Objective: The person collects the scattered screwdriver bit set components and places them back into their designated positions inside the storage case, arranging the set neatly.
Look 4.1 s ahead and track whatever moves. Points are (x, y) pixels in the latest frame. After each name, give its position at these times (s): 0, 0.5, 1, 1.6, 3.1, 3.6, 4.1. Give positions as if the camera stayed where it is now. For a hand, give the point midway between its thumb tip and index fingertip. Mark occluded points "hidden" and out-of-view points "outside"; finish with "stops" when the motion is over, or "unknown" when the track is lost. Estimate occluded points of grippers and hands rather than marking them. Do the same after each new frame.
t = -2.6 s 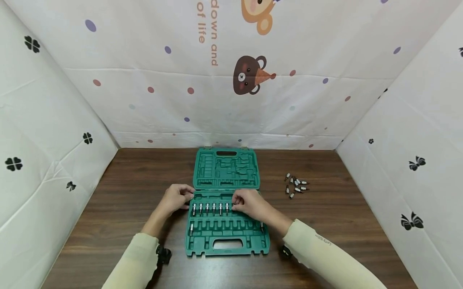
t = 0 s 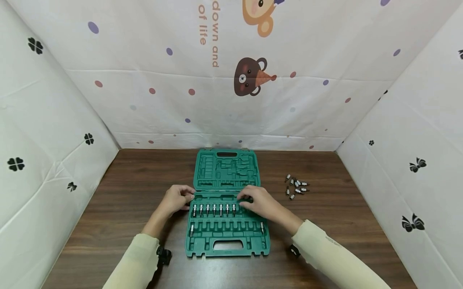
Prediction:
right hand: (239, 204) (256, 198) (273, 196) (295, 192) (306, 192) stops

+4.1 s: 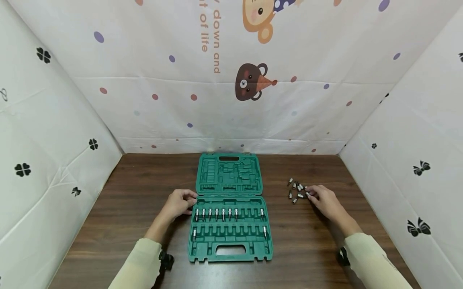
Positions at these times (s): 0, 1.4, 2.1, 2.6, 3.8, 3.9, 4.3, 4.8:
silver screwdriver bit socket: (307, 193) (287, 195) (273, 200) (261, 202) (246, 208) (245, 209) (243, 212) (242, 212)
right hand: (310, 195) (288, 197) (274, 202) (262, 203) (246, 212) (245, 212) (243, 213) (241, 211)

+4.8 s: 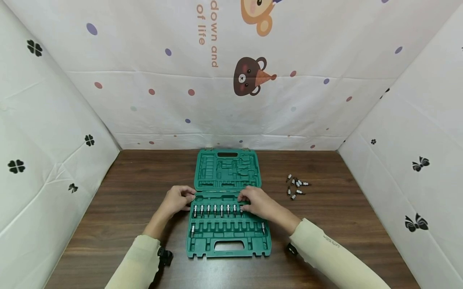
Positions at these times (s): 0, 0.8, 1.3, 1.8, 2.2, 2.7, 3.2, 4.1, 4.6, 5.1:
right hand: (240, 208) (239, 207) (239, 206) (240, 206) (248, 203) (265, 199) (284, 196) (300, 194) stops

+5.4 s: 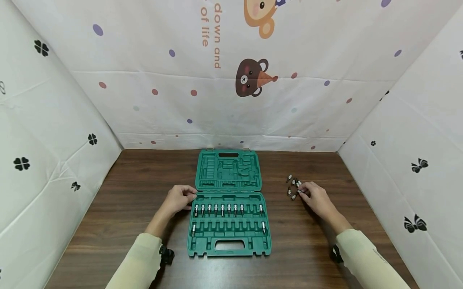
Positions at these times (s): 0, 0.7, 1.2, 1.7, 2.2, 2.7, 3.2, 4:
silver screwdriver bit socket: (300, 191) (292, 191) (282, 191) (272, 194) (261, 201) (253, 204) (248, 207) (248, 208)
right hand: (303, 194) (295, 194) (283, 194) (273, 198) (261, 204) (253, 207) (249, 210) (247, 206)

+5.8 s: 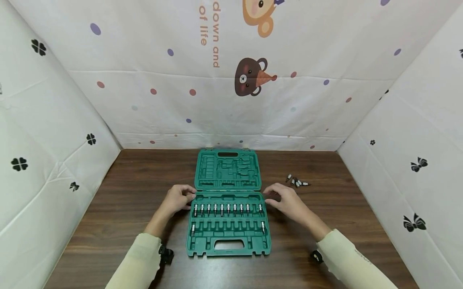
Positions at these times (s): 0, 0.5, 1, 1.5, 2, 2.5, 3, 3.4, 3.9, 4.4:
silver screwdriver bit socket: (293, 196) (293, 196) (293, 196) (293, 196) (293, 196) (293, 198) (290, 196) (283, 198) (272, 202) (262, 204)
right hand: (266, 199) (282, 197) (292, 200) (293, 200) (293, 200) (294, 201) (291, 199) (285, 201) (273, 202) (263, 206)

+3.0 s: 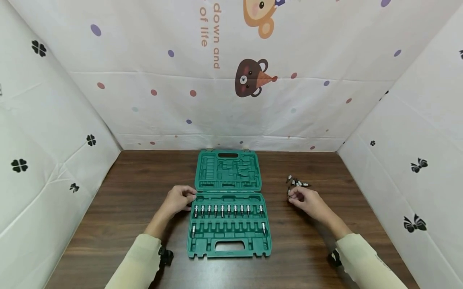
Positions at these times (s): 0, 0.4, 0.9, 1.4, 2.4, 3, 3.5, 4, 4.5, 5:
silver screwdriver bit socket: (291, 197) (284, 199) (272, 202) (263, 204) (255, 208) stops
right hand: (291, 200) (285, 202) (273, 203) (263, 206) (256, 210) (254, 207) stops

